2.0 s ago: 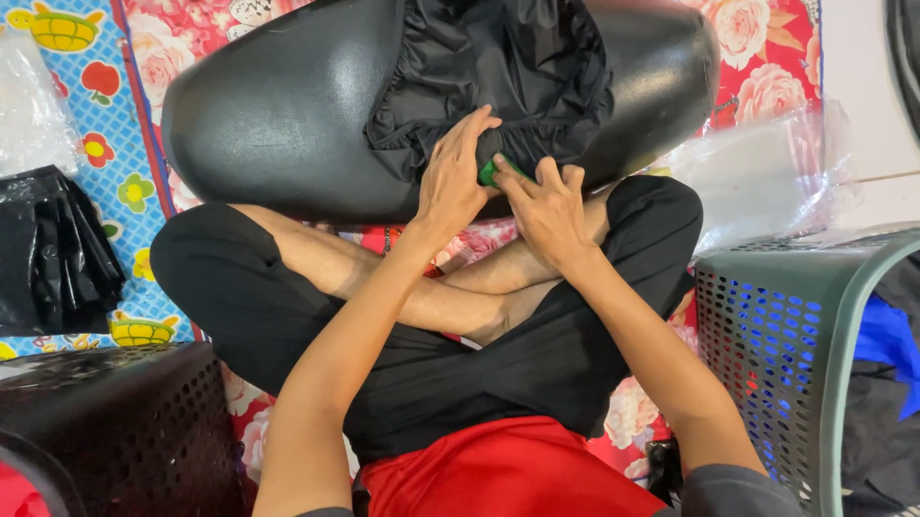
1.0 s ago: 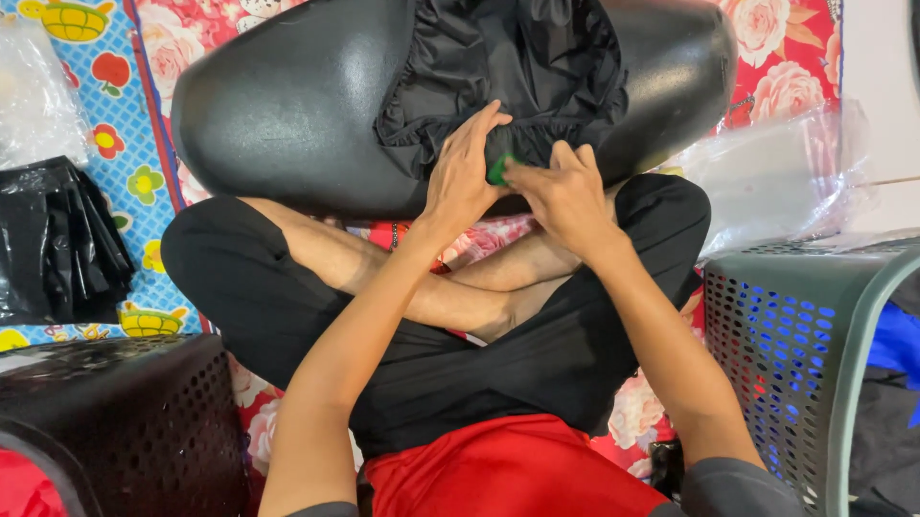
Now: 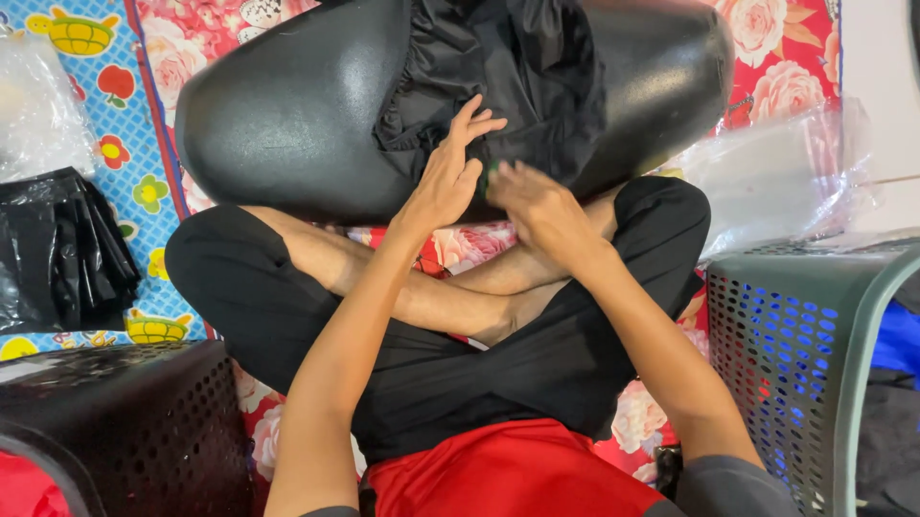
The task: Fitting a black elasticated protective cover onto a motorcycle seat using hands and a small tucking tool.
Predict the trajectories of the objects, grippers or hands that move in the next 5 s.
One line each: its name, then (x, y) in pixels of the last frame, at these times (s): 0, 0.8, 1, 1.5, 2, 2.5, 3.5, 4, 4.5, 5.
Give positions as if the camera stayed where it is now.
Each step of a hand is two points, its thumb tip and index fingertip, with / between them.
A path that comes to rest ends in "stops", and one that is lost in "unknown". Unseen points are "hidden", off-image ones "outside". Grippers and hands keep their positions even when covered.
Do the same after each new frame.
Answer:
small flat green tucking tool: (494, 174) (589, 121) (579, 132) (517, 147) (528, 152) (525, 178) (541, 166) (504, 161) (518, 143) (520, 201)
left hand: (469, 165)/(480, 95) (507, 128)/(511, 120) (503, 119)/(506, 121) (509, 120)/(503, 123) (504, 114)/(505, 120) (500, 121)/(502, 123) (500, 113)/(500, 120) stops
right hand: (503, 198)/(492, 192) (599, 134)/(598, 133) (582, 145)/(580, 152) (509, 164)/(500, 154) (523, 162)/(516, 154) (509, 194)/(515, 192) (551, 172)/(543, 164) (507, 173)/(497, 161) (527, 152)/(519, 144) (542, 219)/(520, 205)

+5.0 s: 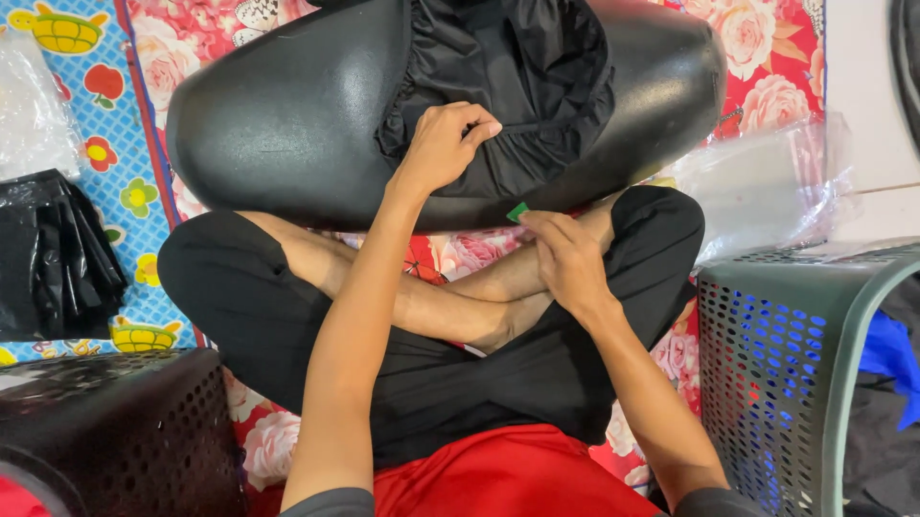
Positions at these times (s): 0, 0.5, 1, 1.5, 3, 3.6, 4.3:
small flat green tucking tool: (519, 213) (501, 141) (557, 201) (539, 220) (543, 221) (504, 165) (513, 159)
right hand: (541, 230)/(519, 216) (510, 166)/(493, 149) (572, 227)/(559, 201) (548, 216)/(542, 217) (553, 227)/(538, 211) (504, 187)/(490, 174) (516, 162)/(513, 146)

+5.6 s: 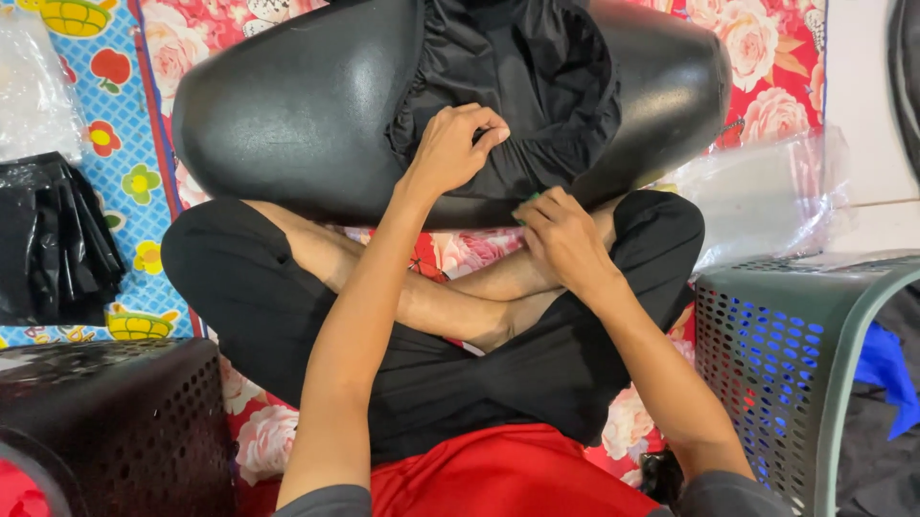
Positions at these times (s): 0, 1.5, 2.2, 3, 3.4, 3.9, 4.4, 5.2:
small flat green tucking tool: (529, 203) (517, 203) (523, 155) (522, 168) (536, 214) (511, 173) (515, 195) (503, 173)
right hand: (521, 217)/(516, 215) (536, 210)/(520, 202) (525, 168)/(511, 163) (524, 180)/(518, 180) (539, 225)/(535, 213) (507, 185)/(499, 185) (520, 204)/(514, 199) (515, 179)/(502, 169)

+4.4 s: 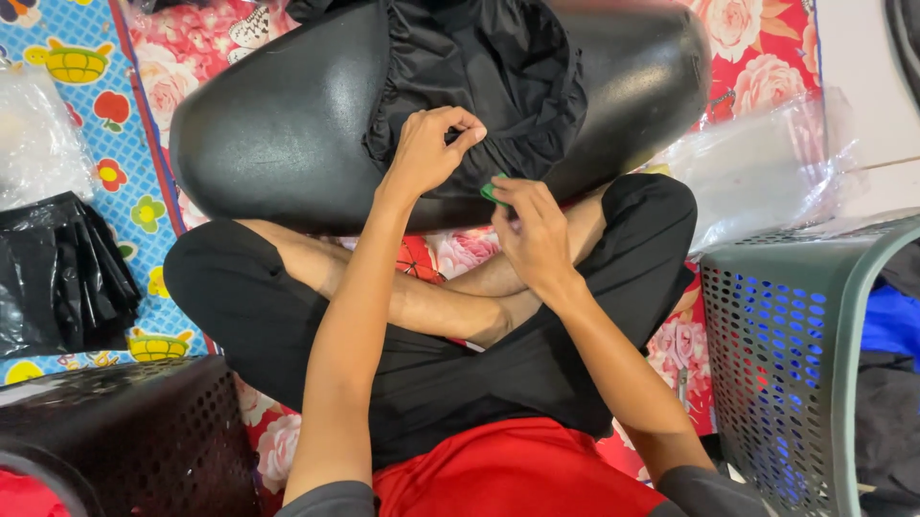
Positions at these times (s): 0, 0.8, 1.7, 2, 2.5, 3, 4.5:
black elasticated seat cover: (479, 89) (480, 81) (480, 82) (484, 88) (483, 83) (476, 79) (607, 239)
small flat green tucking tool: (493, 191) (479, 171) (489, 176) (528, 229) (612, 256) (685, 278) hidden
left hand: (482, 132)/(479, 133) (481, 133)/(480, 133) (479, 128)/(483, 131) (479, 124)/(484, 124) (476, 130)/(489, 118) (493, 140)/(483, 124) (452, 187)/(419, 202)
right hand: (500, 200)/(492, 195) (492, 175)/(477, 167) (487, 193)/(481, 193) (536, 235)/(526, 226) (475, 228)/(473, 236) (698, 282)/(707, 287) outside/(890, 253)

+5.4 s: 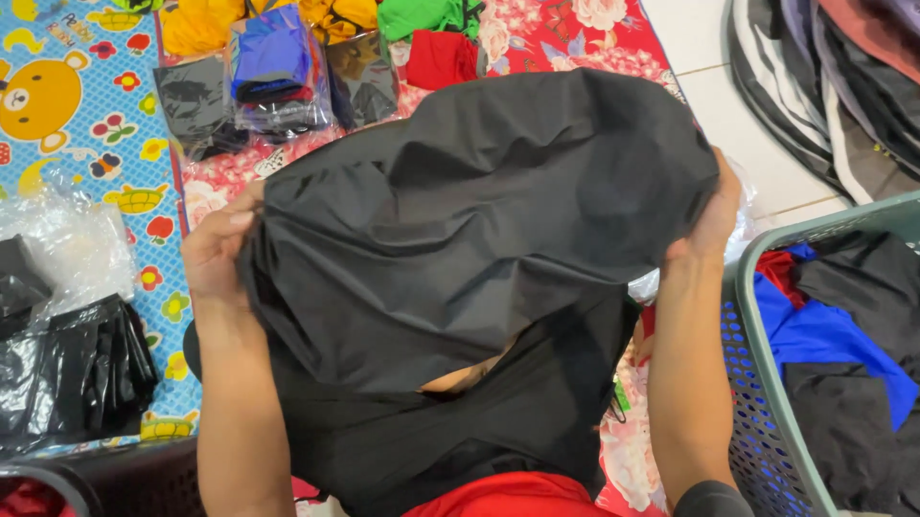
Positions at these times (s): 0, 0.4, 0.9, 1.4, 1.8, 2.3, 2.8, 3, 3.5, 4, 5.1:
black elasticated seat cover: (474, 223) (542, 222) (468, 193) (428, 198) (392, 253) (330, 239) (344, 300) (341, 322) (373, 225) (422, 187) (434, 123)
left hand: (240, 224)/(278, 186) (319, 277)/(315, 298) (114, 238)/(144, 221) (85, 254)/(108, 246) (73, 262)/(94, 263) outside/(19, 297) outside/(19, 309) outside outside/(44, 265) (148, 233)/(140, 240) (137, 205)/(126, 212)
right hand: (687, 154)/(664, 145) (770, 168)/(746, 165) unknown

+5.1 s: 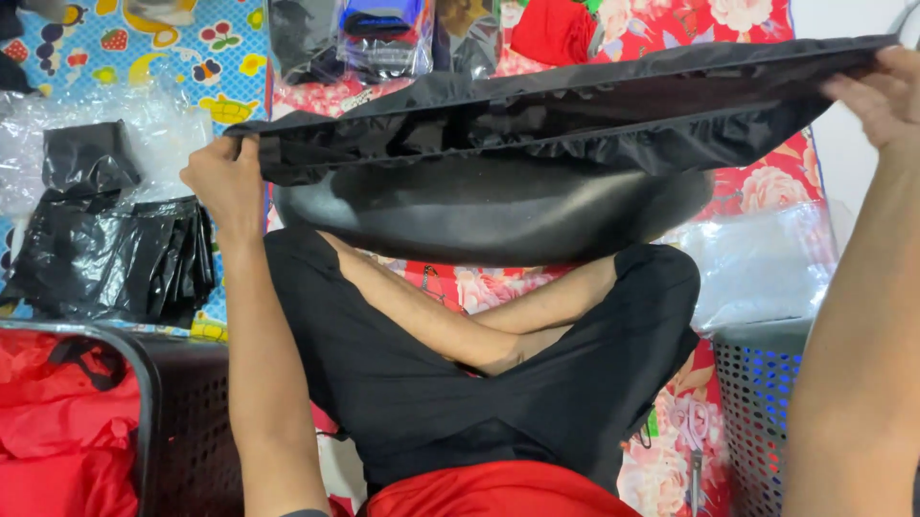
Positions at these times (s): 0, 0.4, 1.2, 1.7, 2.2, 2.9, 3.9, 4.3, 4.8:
black elasticated seat cover: (546, 118) (524, 113) (506, 125) (522, 204) (500, 218) (488, 199) (479, 198) (476, 206) (467, 213)
left hand: (251, 134)/(238, 138) (234, 113)/(267, 127) (236, 157)/(259, 139) (276, 179)/(285, 183) (281, 175)/(291, 177) (268, 179)/(261, 181) (263, 182)/(262, 196) (267, 191)/(264, 196) (251, 199)/(246, 204)
right hand: (870, 61)/(863, 56) (853, 48)/(815, 57) unknown

